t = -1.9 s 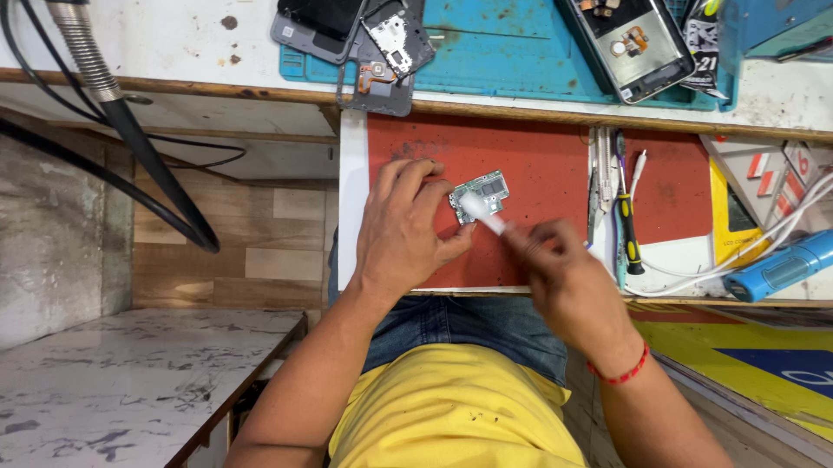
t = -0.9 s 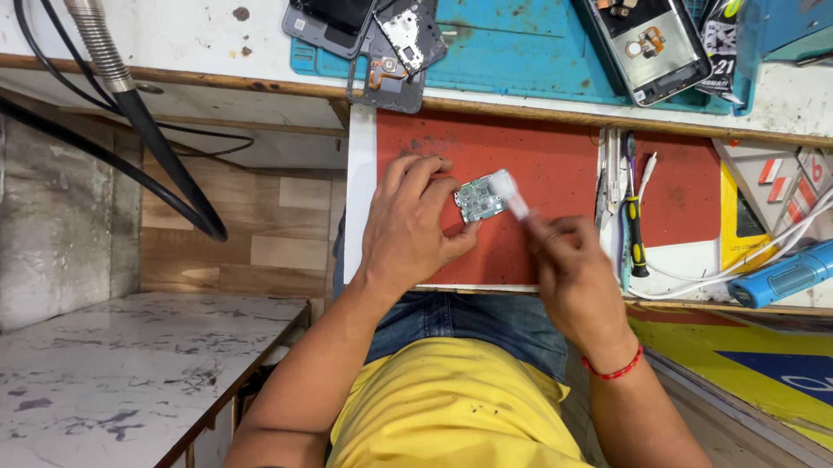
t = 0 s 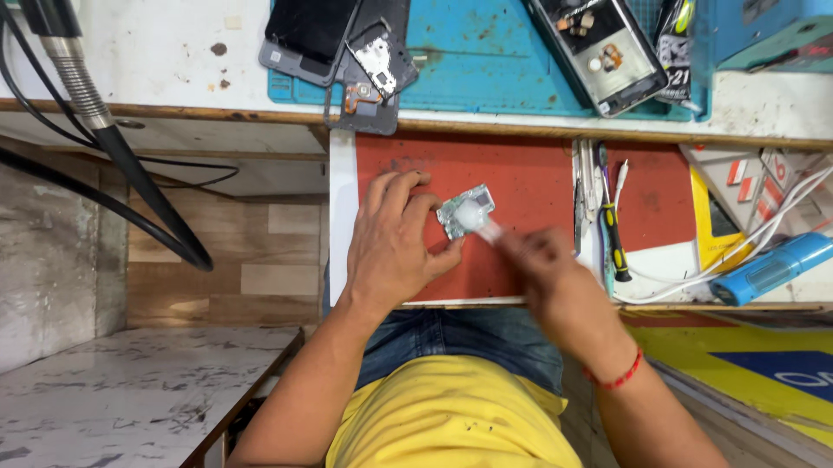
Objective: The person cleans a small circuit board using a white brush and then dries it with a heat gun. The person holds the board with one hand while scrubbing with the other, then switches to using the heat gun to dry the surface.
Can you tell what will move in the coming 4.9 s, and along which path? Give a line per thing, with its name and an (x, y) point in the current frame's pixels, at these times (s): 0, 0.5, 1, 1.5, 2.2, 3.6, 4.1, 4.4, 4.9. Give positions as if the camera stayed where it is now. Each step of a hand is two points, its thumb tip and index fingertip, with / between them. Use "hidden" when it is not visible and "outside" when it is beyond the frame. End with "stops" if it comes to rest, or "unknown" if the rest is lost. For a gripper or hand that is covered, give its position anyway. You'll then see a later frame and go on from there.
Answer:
white brush: (484, 226) (465, 234) (487, 218) (491, 203) (454, 201) (505, 190) (484, 202) (472, 198) (468, 180)
left hand: (457, 241)/(436, 204) (461, 247)/(436, 211) (456, 232)/(432, 203) (451, 238)/(431, 194) (453, 240)/(430, 191) (459, 239)/(439, 199) (465, 238)/(444, 196) (547, 347)/(513, 263) (419, 182)/(367, 126)
right hand: (534, 278)/(501, 237) (514, 272)/(487, 234) (532, 267)/(508, 230) (523, 256)/(501, 219) (506, 256)/(476, 217) (533, 244)/(515, 210) (517, 247)/(499, 212) (502, 238)/(487, 210) (505, 233)/(492, 201)

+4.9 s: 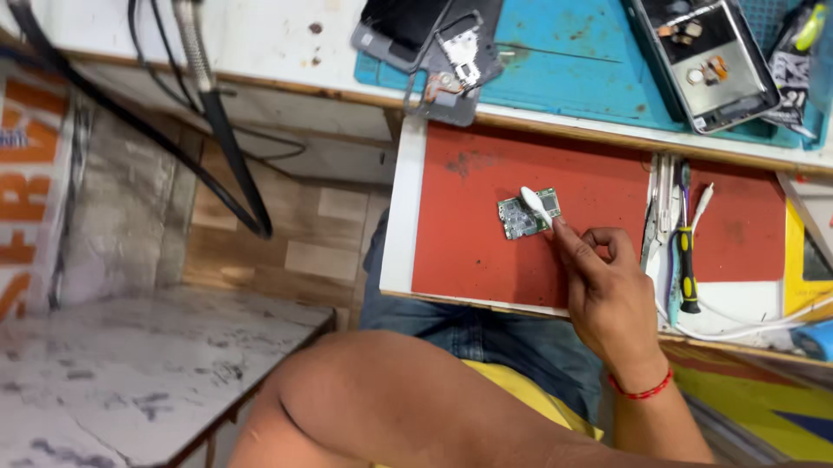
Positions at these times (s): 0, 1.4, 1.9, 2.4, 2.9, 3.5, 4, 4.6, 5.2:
white brush: (539, 208) (573, 224) (572, 233) (555, 248) (543, 249) (573, 221) (545, 240) (564, 216) (550, 234)
small green circuit board: (528, 213) (540, 237) (539, 245) (542, 242) (542, 230) (536, 231) (536, 228) (531, 238) (533, 223)
left hand: (494, 208)/(448, 157) (530, 273)/(510, 237) (527, 275)/(510, 241) (529, 272)/(510, 235) (522, 264)/(505, 230) (521, 265)/(503, 231) (525, 264)/(504, 224) (517, 260)/(498, 224) (519, 259)/(498, 221)
right hand: (576, 262)/(564, 230) (606, 276)/(589, 243) (608, 281)/(585, 245) (602, 289)/(569, 254) (584, 290)/(560, 258) (603, 275)/(586, 238) (588, 290)/(558, 250) (612, 260)/(581, 225) (610, 276)/(569, 242)

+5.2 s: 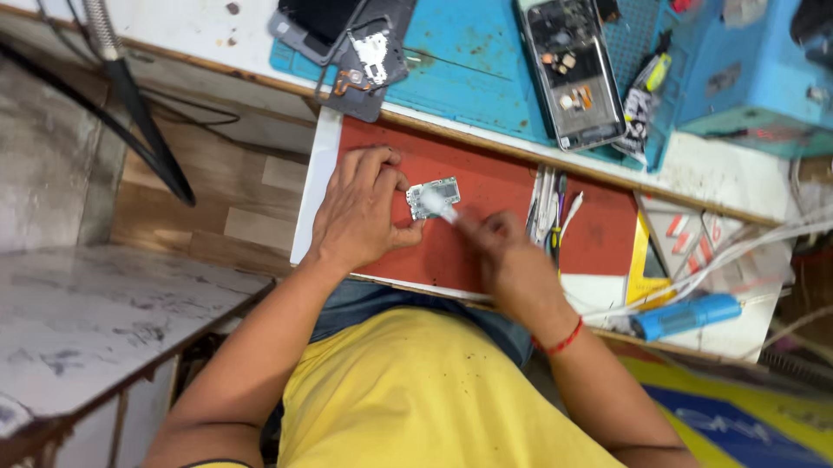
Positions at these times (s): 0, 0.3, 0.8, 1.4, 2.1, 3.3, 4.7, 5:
white brush: (444, 209) (479, 192) (436, 210) (468, 200) (476, 192) (472, 187) (463, 200) (468, 189)
right hand: (487, 255)/(457, 219) (502, 244)/(490, 207) (469, 263)/(444, 218) (497, 251)/(481, 212) (497, 241)/(484, 206) (499, 241)/(484, 202) (492, 248)/(472, 212) (494, 242)/(479, 207)

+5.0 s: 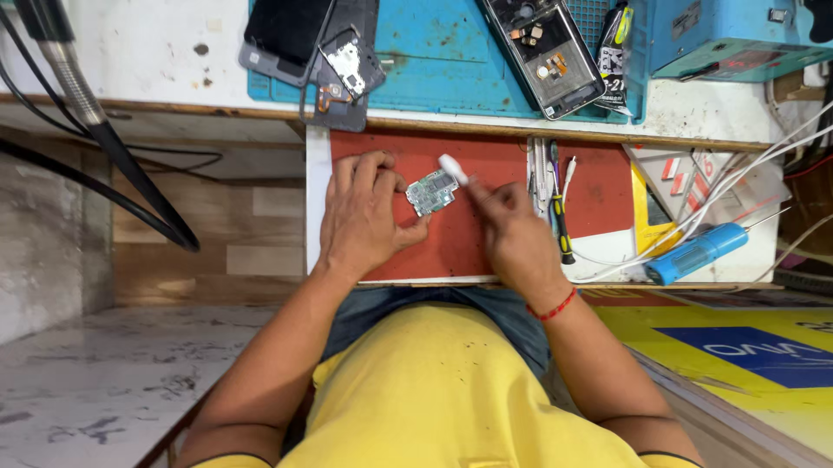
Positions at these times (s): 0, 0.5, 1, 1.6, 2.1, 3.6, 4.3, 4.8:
white brush: (457, 173) (447, 172) (452, 179) (434, 206) (451, 197) (463, 169) (448, 210) (438, 205)
right hand: (492, 218)/(471, 188) (484, 219)/(460, 187) (491, 223)/(467, 187) (479, 239)/(450, 207) (493, 238)/(466, 206) (496, 224)/(478, 194) (484, 228)/(453, 194) (482, 240)/(451, 210)

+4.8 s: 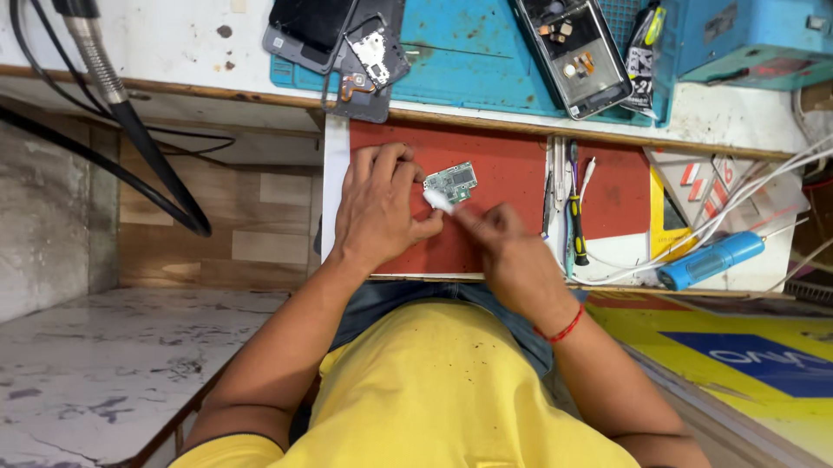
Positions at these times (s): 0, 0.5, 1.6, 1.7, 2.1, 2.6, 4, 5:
white brush: (445, 205) (454, 200) (446, 213) (473, 184) (444, 213) (451, 209) (445, 219) (476, 173)
right hand: (488, 243)/(459, 212) (494, 239)/(464, 205) (491, 248)/(461, 213) (506, 231)/(484, 199) (491, 245)/(456, 210) (494, 241)/(459, 207) (493, 253)/(462, 220) (505, 227)/(486, 190)

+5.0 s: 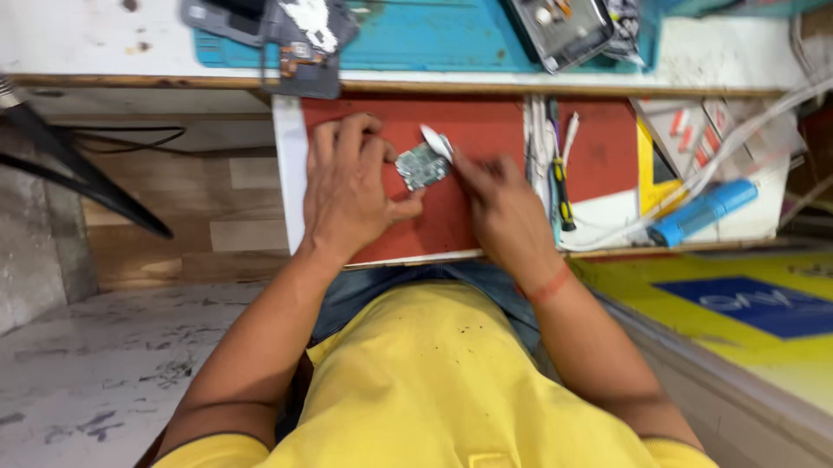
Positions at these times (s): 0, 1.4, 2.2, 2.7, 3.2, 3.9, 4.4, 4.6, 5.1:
white brush: (441, 147) (423, 187) (446, 149) (451, 135) (451, 143) (450, 156) (445, 146) (433, 166) (429, 176)
right hand: (478, 201)/(453, 165) (471, 218)/(433, 185) (478, 194)/(457, 158) (481, 186)/(462, 150) (484, 197)/(463, 156) (486, 200)/(459, 165) (481, 193)/(459, 157) (477, 203)/(446, 168) (476, 212)/(441, 181)

